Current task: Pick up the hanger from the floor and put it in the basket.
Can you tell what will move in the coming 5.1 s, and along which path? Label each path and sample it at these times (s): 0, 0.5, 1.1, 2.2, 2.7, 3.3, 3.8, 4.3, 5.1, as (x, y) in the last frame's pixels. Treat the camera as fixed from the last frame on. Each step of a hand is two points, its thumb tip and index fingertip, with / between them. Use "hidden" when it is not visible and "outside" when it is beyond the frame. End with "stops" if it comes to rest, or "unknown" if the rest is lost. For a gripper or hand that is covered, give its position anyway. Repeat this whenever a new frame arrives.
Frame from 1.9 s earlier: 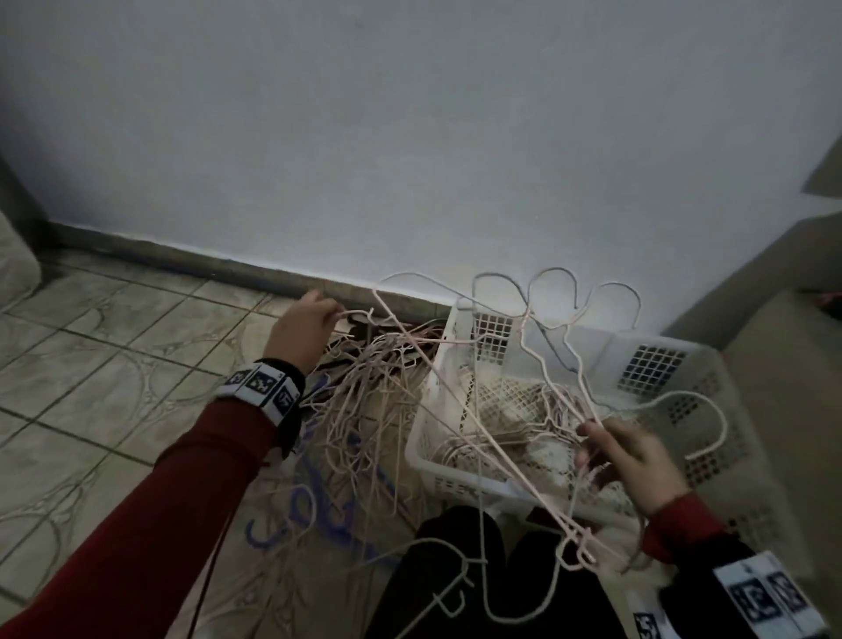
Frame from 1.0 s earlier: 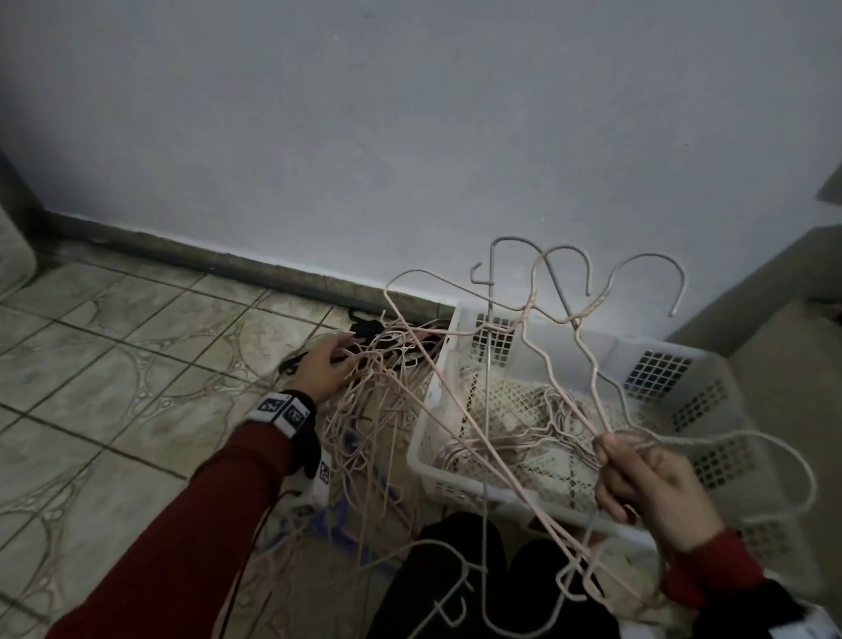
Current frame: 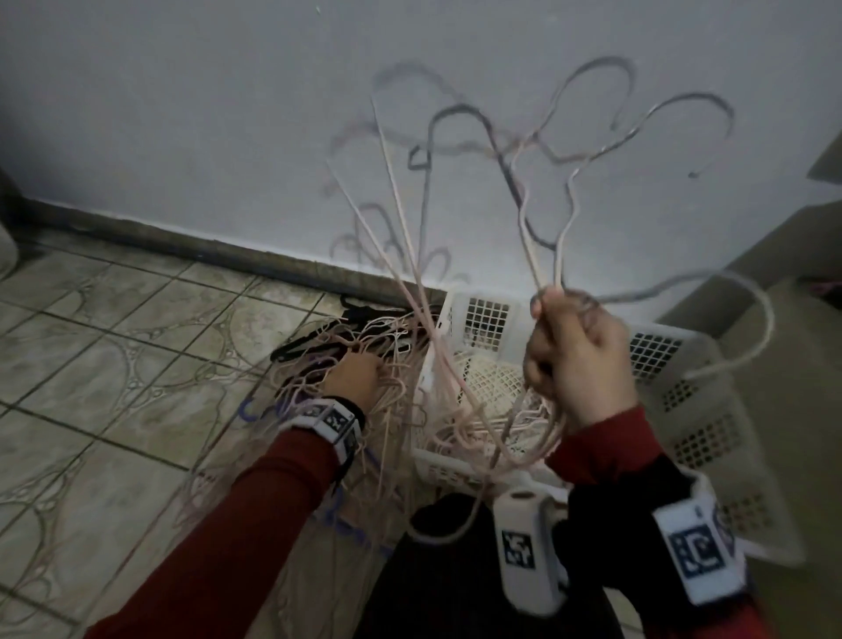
bunch of pink wire hangers: (500, 290) (498, 325) (526, 320) (602, 387) (601, 447) (621, 435) (612, 407) (647, 426) (594, 389)
left hand: (373, 368)/(380, 371) (318, 361)/(320, 348) (407, 560)/(400, 595) (436, 314)/(423, 285) (537, 397)/(531, 389) (605, 391)/(591, 371) (597, 370)/(561, 359) (536, 386)/(513, 394) (501, 359)/(505, 362)
right hand: (547, 285)/(535, 320) (565, 343)/(556, 379) (592, 364)/(580, 387) (680, 426)/(712, 475) (709, 449)/(717, 509) (683, 369)/(652, 391) (682, 426)/(682, 433) (703, 419)/(718, 433) (676, 398)/(684, 408)

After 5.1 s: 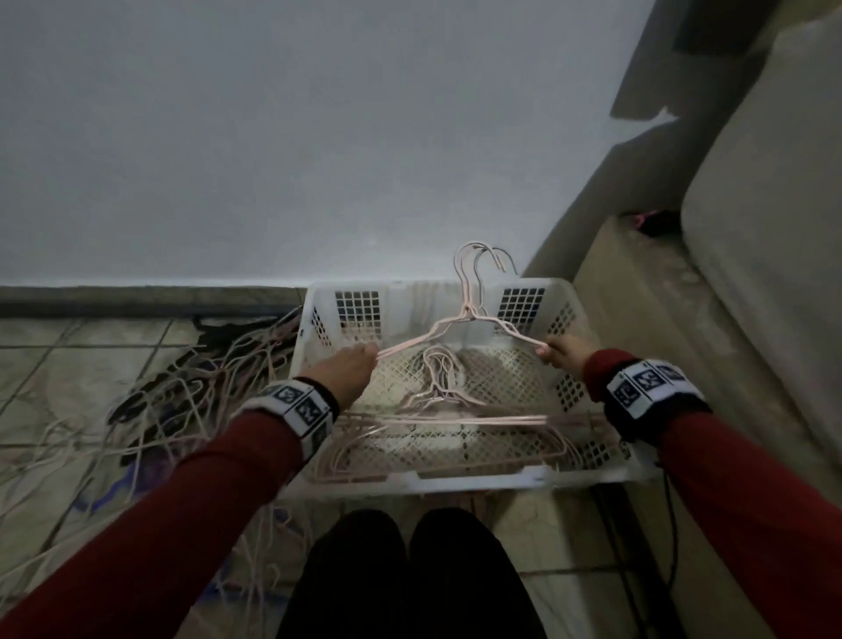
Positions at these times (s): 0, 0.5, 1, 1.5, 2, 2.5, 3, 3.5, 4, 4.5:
bunch of pink wire hangers: (463, 366) (445, 419) (423, 429) stops
left hand: (366, 359)/(373, 359) (356, 415)/(367, 401) (365, 390)/(364, 381) (239, 440)/(258, 420) outside/(111, 616) outside outside outside outside outside
right hand: (540, 352)/(545, 362) (523, 403)/(523, 406) (495, 388)/(489, 380) (386, 408)/(370, 404) (223, 566)/(239, 558) (230, 561)/(220, 559) (149, 582)/(139, 539) (233, 549)/(207, 543) (206, 595)/(181, 621) (184, 565)/(147, 576)

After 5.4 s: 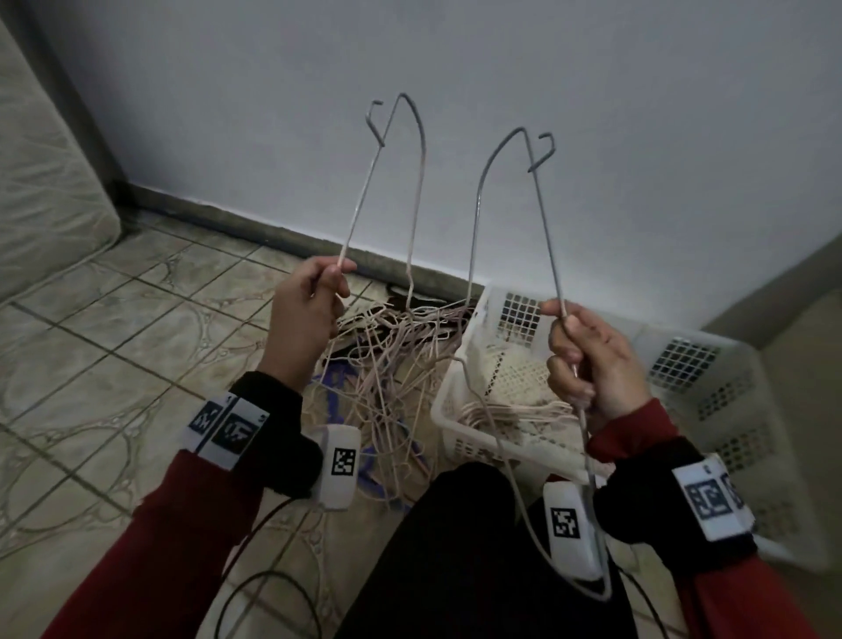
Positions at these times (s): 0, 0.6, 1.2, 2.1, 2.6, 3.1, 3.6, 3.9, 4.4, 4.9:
pink wire hanger: (362, 290) (457, 317) (522, 345) (533, 363) (528, 380) (504, 370) (482, 361) (509, 369) (514, 390) (502, 386)
pink wire hanger: (526, 356) (552, 377) (552, 375) (562, 401) (557, 413) (551, 400) (508, 398) (537, 395) (537, 407) (518, 408)
left hand: (335, 268)/(356, 268) (453, 306)/(469, 300) (552, 346)/(548, 344) (561, 350)/(556, 343) (546, 366)/(546, 364) (526, 341)/(529, 342) (504, 343)/(507, 338) (527, 334)/(533, 332) (479, 333)/(491, 324) (431, 428)/(427, 419)
right hand: (573, 318)/(547, 308) (574, 347)/(554, 342) (559, 347)/(540, 341) (624, 361)/(615, 344) (647, 359)/(636, 348) (654, 351)/(639, 341) (676, 341)/(662, 333) (537, 369)/(518, 380) (528, 370)/(522, 398) (532, 368)/(530, 401)

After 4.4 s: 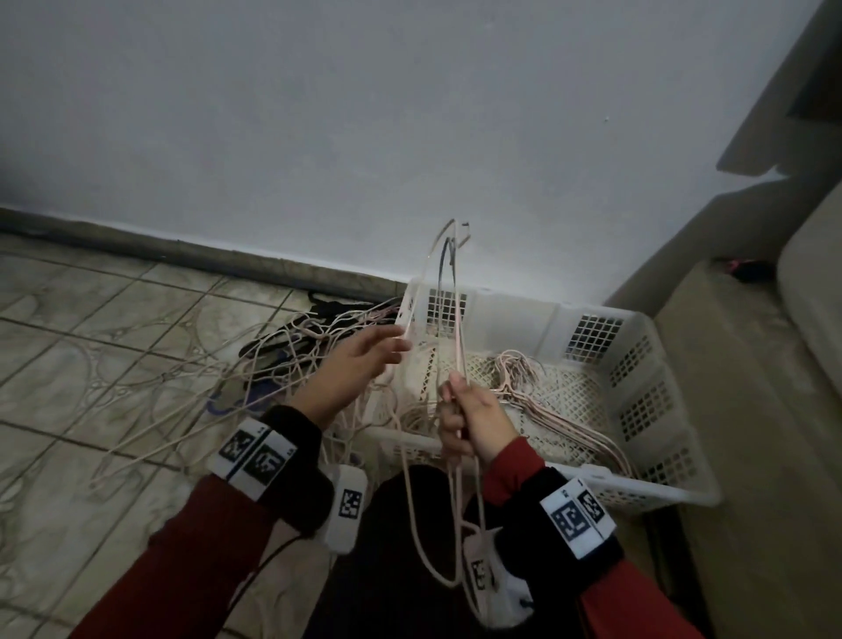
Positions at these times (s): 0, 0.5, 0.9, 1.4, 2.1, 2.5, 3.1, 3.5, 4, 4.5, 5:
pink wire hanger: (432, 395) (390, 401) (354, 407) (351, 394) (579, 278) (661, 269) (581, 314) (553, 329) (538, 352) (529, 378) (504, 369)
pink wire hanger: (457, 408) (409, 420) (373, 425) (364, 414) (585, 300) (649, 287) (570, 315) (546, 330) (532, 354) (525, 380) (500, 371)
left hand: (396, 338)/(409, 328) (364, 439)/(359, 431) (360, 437)/(361, 435) (329, 418)/(333, 419) (506, 363)/(531, 403) (503, 328)/(511, 357) (481, 331)/(472, 349) (479, 324)/(469, 338) (478, 368)/(475, 367) (441, 402)/(444, 402) (456, 389)/(455, 381)
right hand: (449, 369)/(444, 399) (451, 368)/(452, 402) (417, 365)/(424, 402) (461, 345)/(469, 388) (600, 314)/(580, 367) (649, 345)/(597, 358) (659, 365)/(664, 343) (635, 383)/(630, 390) (626, 419)/(631, 433) (597, 430)/(594, 424) (568, 422)/(564, 422)

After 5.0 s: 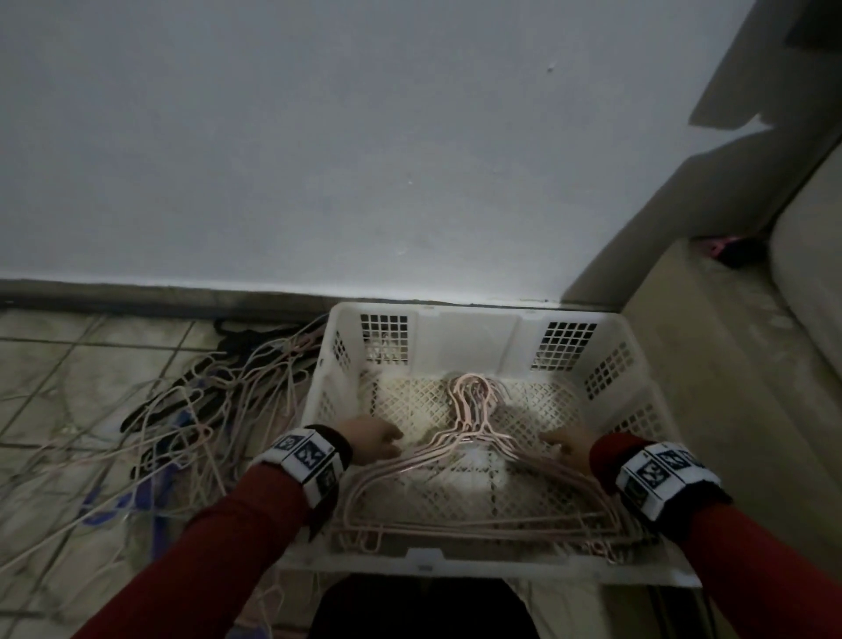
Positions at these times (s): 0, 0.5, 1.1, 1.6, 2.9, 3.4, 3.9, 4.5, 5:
pink wire hanger: hidden hidden hidden hidden outside (171, 571) (258, 525) (313, 495) (468, 512)
white plastic basket: (480, 437) (486, 443) (486, 400) (484, 409) stops
left hand: (402, 448)/(401, 430) (404, 556)/(417, 528) (394, 477)/(401, 447) (109, 536)/(117, 507) (15, 592)/(21, 589) outside outside outside outside
right hand: (542, 462)/(537, 456) (519, 579)/(510, 562) (492, 506)/(484, 464) (272, 548)/(279, 551) outside (233, 482)/(198, 519) (333, 443)/(305, 475) (362, 416)/(334, 449) (504, 496)/(513, 513)

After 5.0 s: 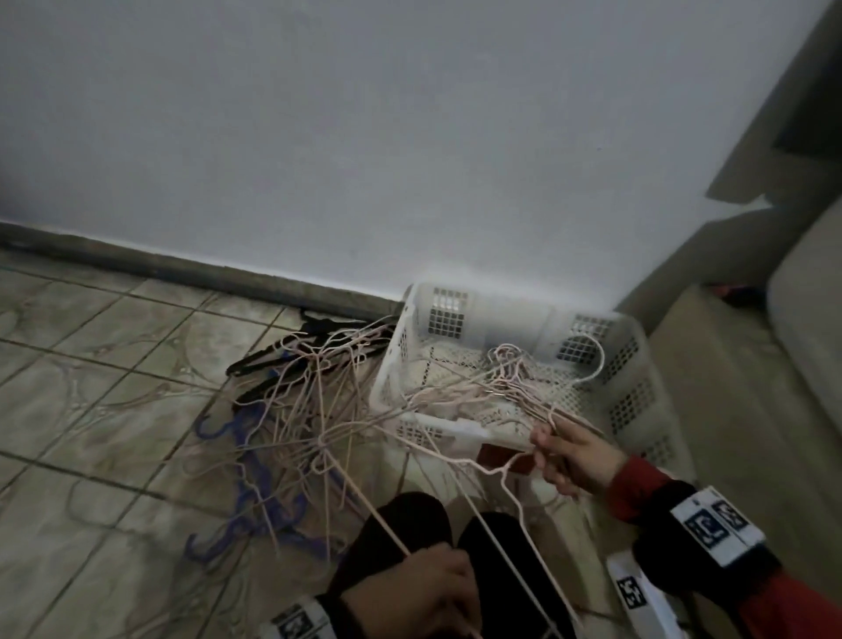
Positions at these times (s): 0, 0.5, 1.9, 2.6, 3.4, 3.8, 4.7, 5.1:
pink wire hanger: (507, 441) (537, 460) (602, 436) (586, 413) (562, 460) (539, 436) (522, 405) (494, 378)
pink wire hanger: (454, 520) (490, 544) (490, 544) (490, 544) (490, 544) (490, 544) (523, 583) (553, 584)
grey wire hanger: hidden (424, 409) (434, 346) (451, 346) (455, 351) (513, 423) (502, 399) (480, 379)
left hand: (473, 624)/(473, 634) (439, 454)/(448, 445) (421, 301)/(436, 320) (449, 299)/(453, 309) (440, 303)/(456, 315) (521, 388)/(513, 402) (509, 353)/(487, 367) (491, 345)/(468, 344)
right hand: (534, 434)/(541, 443) (579, 432)/(575, 456) (666, 393)/(643, 417) (634, 364)/(617, 390) (611, 395)/(606, 431) (571, 387)/(571, 416) (534, 607)/(550, 617) (562, 572)/(555, 584)

